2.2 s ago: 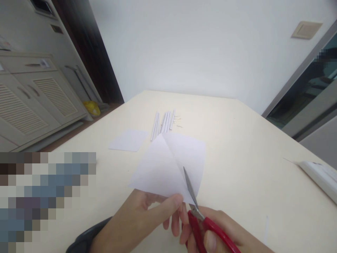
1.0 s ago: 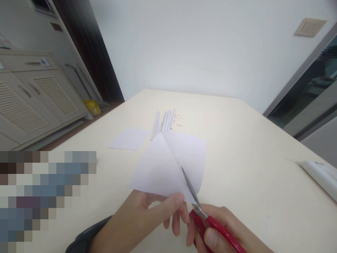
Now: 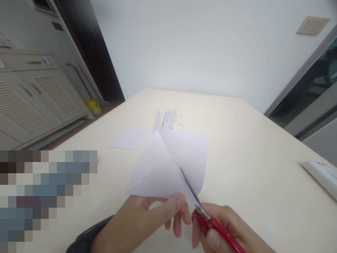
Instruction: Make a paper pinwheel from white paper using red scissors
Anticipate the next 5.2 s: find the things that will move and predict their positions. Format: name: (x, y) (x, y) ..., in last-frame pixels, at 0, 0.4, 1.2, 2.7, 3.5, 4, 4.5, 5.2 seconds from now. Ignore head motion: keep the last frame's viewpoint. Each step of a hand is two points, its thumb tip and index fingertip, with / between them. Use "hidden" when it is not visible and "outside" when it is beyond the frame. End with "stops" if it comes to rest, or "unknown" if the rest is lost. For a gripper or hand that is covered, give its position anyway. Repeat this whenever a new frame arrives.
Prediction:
creased white paper square with slits: (171, 165) (170, 165) (171, 164) (167, 169) (180, 181) (184, 184) stops
red-handled scissors: (205, 216) (205, 216) (206, 216) (206, 219) (208, 224) stops
left hand: (183, 198)/(186, 226) (185, 197)/(187, 225) (186, 194)/(185, 223) (175, 187)/(168, 226) (187, 204)/(176, 241) (191, 207)/(179, 239) (193, 207)/(184, 244) (195, 202)/(193, 241)
right hand: (208, 232)/(198, 247) (210, 233)/(200, 250) (210, 229)/(200, 250) (212, 244)/outside outside/(183, 252) (210, 238)/outside (214, 235)/(187, 248) (229, 230)/(185, 252)

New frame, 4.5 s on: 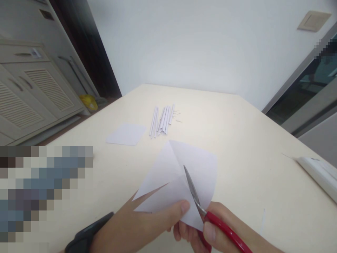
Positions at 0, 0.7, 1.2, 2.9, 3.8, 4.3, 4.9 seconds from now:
creased white paper square with slits: (182, 178) (180, 178) (178, 177) (172, 190) (188, 184) (187, 175) (185, 168)
red-handled scissors: (204, 215) (203, 215) (203, 215) (223, 171) (225, 176) (226, 176) (232, 177)
left hand: (190, 201)/(181, 237) (192, 196)/(189, 234) (191, 205)/(194, 195) (175, 218)/(182, 236) (183, 186)/(193, 178) (182, 179)/(189, 181) (184, 184)/(185, 218)
right hand: (209, 228)/(183, 240) (225, 222)/(181, 244) (220, 229)/(182, 249) (221, 162)/(207, 180) (208, 190)/(207, 184) (205, 195)/(207, 184) (206, 191)/(215, 183)

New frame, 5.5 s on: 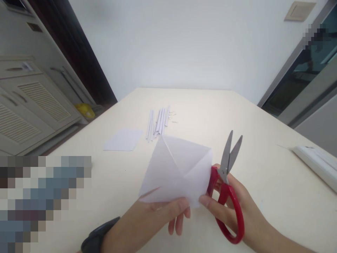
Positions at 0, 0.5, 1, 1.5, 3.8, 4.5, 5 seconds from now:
creased white paper square with slits: (179, 172) (157, 158) (145, 154) (152, 155) (160, 158) stops
red-handled scissors: (225, 185) (213, 186) (207, 201) (198, 222) hidden hidden (202, 213)
left hand: (189, 197)/(186, 221) (167, 182)/(161, 215) (156, 171)/(149, 208) (163, 173)/(153, 207) (169, 180)/(160, 213) stops
right hand: (199, 196)/(199, 186) (196, 206)/(198, 202) (216, 211)/(202, 233) outside/(180, 249) unknown

